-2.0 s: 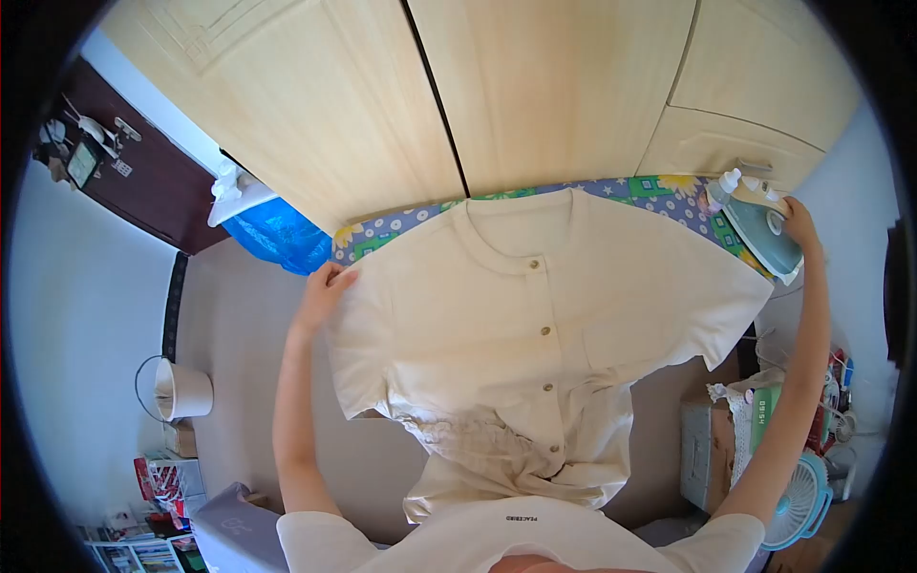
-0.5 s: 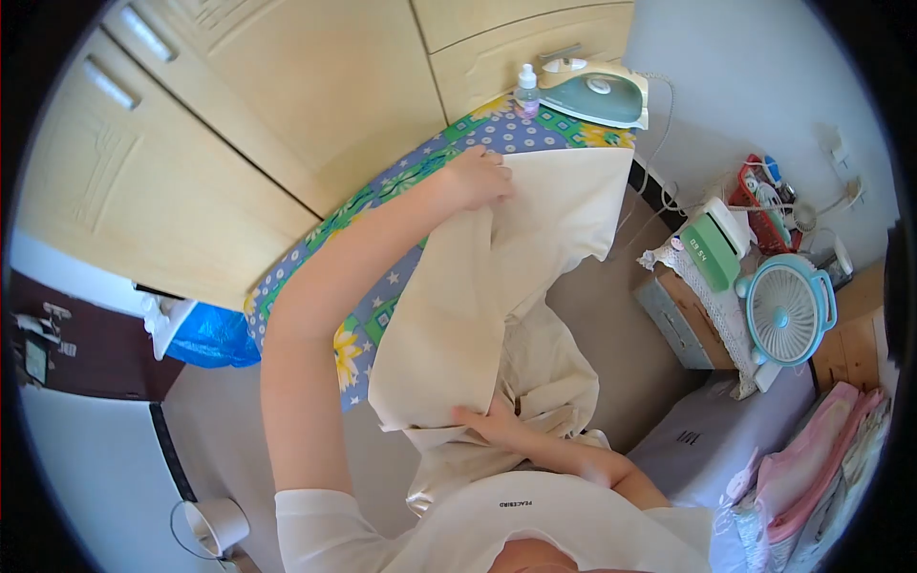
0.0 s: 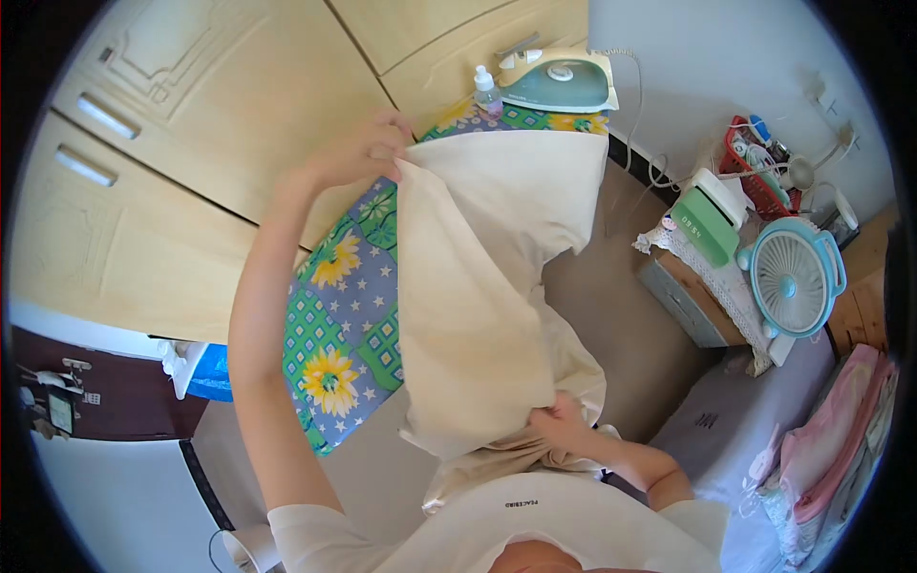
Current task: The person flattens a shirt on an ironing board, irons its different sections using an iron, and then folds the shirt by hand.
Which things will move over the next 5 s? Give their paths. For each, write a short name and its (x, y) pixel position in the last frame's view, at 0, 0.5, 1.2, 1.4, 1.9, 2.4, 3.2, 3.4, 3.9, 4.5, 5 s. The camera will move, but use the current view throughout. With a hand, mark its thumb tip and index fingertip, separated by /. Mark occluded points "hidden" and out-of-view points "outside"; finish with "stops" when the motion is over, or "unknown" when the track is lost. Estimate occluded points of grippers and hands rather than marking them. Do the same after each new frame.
cream button-up shirt: (487, 308) (383, 307) (447, 273) (252, 470) hidden (394, 492) (429, 337) (423, 309) (441, 321) (438, 325) (443, 319)

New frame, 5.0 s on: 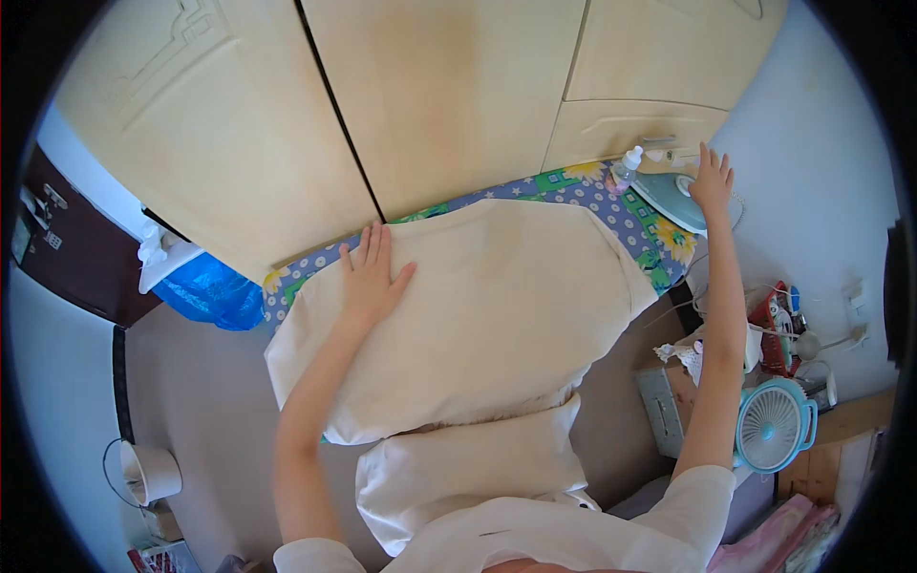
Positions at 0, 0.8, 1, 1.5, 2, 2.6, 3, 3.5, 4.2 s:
cream button-up shirt: (458, 341) (458, 341) (458, 341) (458, 341) (458, 341) (459, 337) (510, 340) (495, 332) (480, 342)
green and cream steam iron: (672, 196) (699, 175) (599, 184) (496, 243) (509, 245) stops
left hand: (410, 267)/(383, 229) (411, 270)/(381, 228) (404, 287)/(379, 244) (402, 331)/(382, 283) (273, 392)/(267, 368) (330, 345)/(341, 336) (485, 350)/(505, 343) (331, 318)/(330, 293) (315, 262)/(305, 272)
right hand: (695, 172)/(704, 141) (731, 154)/(739, 144) (624, 150)/(638, 135) (482, 224)/(515, 210) (697, 249)/(693, 239) (610, 327)/(607, 320) (722, 227)/(717, 221) (683, 221)/(685, 216) (607, 211)/(612, 203)

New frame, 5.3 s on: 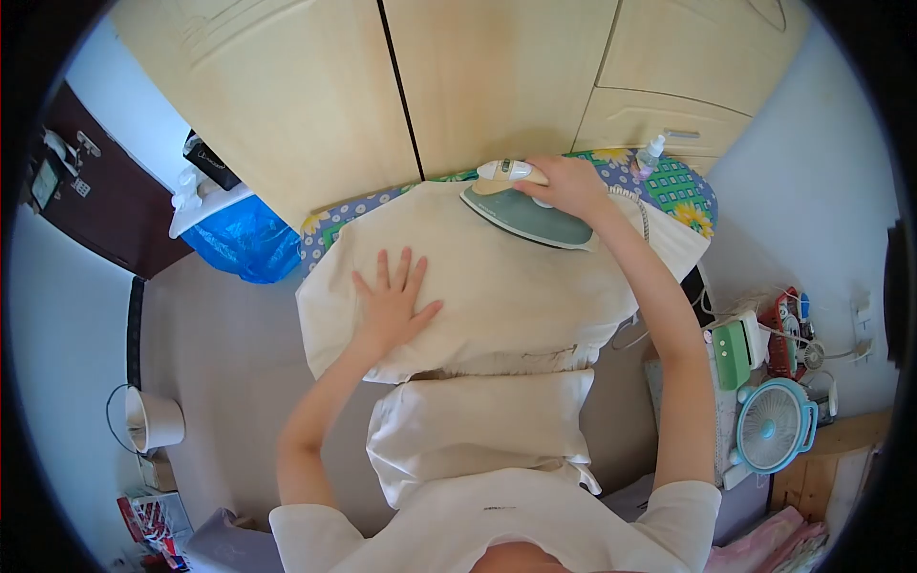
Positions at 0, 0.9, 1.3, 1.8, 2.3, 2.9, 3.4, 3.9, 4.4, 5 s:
cream button-up shirt: (487, 308) (487, 308) (487, 308) (487, 308) (487, 308) (487, 308) (487, 308) (471, 303) (457, 309) (460, 322)
green and cream steam iron: (527, 208) (537, 186) (568, 172) (524, 218) (525, 214) (573, 165) (540, 199) (542, 200) (470, 212) (459, 218)
left hand: (439, 306)/(422, 260) (429, 291)/(417, 254) (459, 258)/(445, 214) (422, 252)/(391, 208) (424, 256)/(417, 216) unknown
right hand: (519, 186)/(529, 168) (534, 158)/(552, 149) (562, 140)/(579, 138) (516, 196)/(528, 174) (520, 194)/(529, 170) (574, 140)/(588, 125) (531, 176)/(545, 158) (532, 180)/(552, 159) (457, 193)/(473, 165) (448, 196)/(469, 172)

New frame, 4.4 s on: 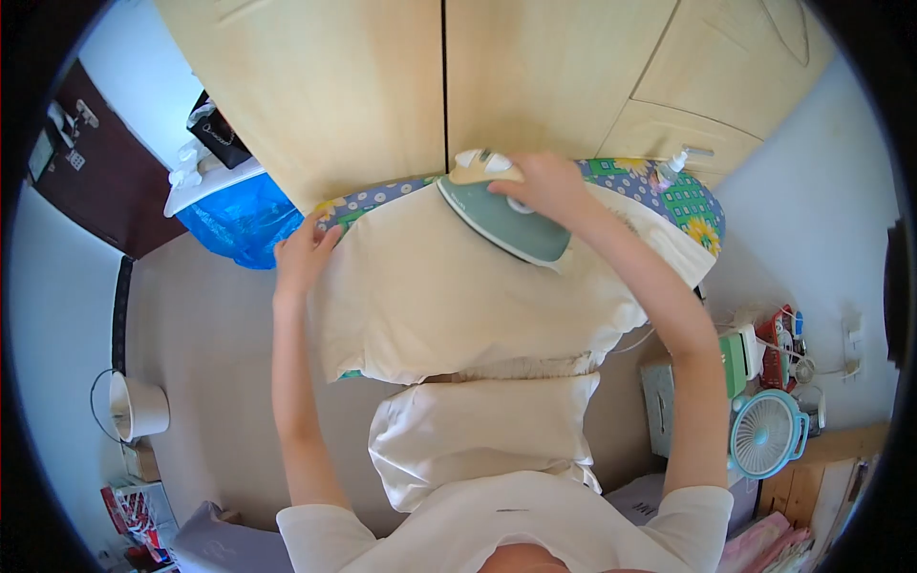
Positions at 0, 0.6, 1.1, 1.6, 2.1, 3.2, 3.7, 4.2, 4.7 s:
cream button-up shirt: (480, 308) (471, 321) (461, 321) (487, 356) (477, 318) (490, 325) (505, 329) (520, 322) (505, 318)
left hand: (335, 237)/(321, 223) (314, 382)/(345, 361) (192, 401)/(191, 380) (419, 310)/(408, 284) (543, 392)/(567, 364) (373, 363)/(381, 344) (388, 212)/(384, 198) (380, 212)/(368, 218) (379, 218)/(362, 196)
right hand: (496, 190)/(511, 163) (483, 192)/(505, 170) (482, 190)/(504, 168) (521, 160)/(521, 146) (590, 348)/(614, 311) (630, 358)/(643, 324) (631, 363)/(651, 336) (640, 354)/(656, 331) (633, 334)/(630, 326)

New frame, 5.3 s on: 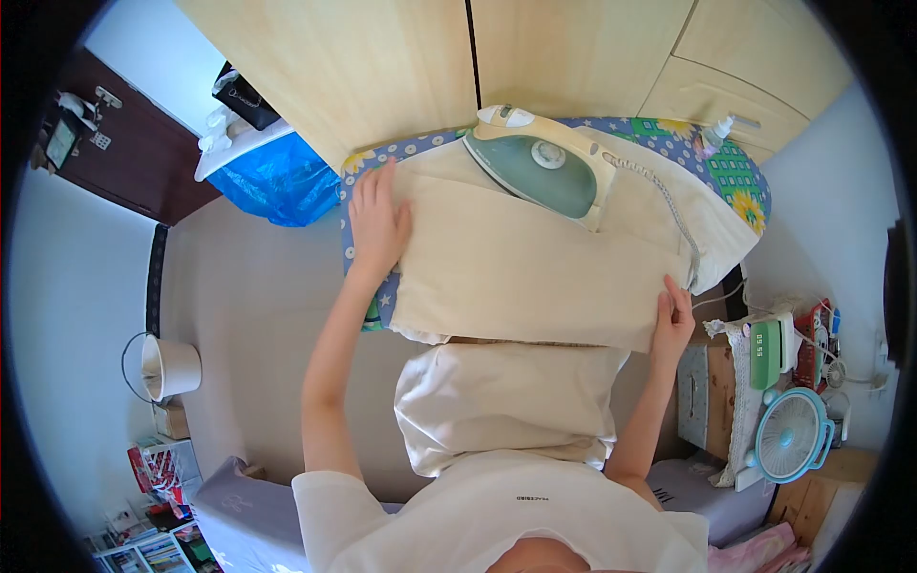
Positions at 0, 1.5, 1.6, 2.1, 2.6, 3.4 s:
cream button-up shirt: (523, 279) (518, 276) (518, 275) (544, 280) (530, 283) (515, 283)
left hand: (407, 202)/(396, 167) (386, 258)/(377, 233) (392, 260)/(379, 232) (483, 418)/(475, 355) (519, 382)/(506, 314) (257, 326)/(265, 289)
right hand: (661, 298)/(666, 279) (628, 317)/(636, 294) (627, 317)/(634, 293) (430, 421)/(408, 375) (458, 426)/(440, 380) (586, 316)/(595, 274)

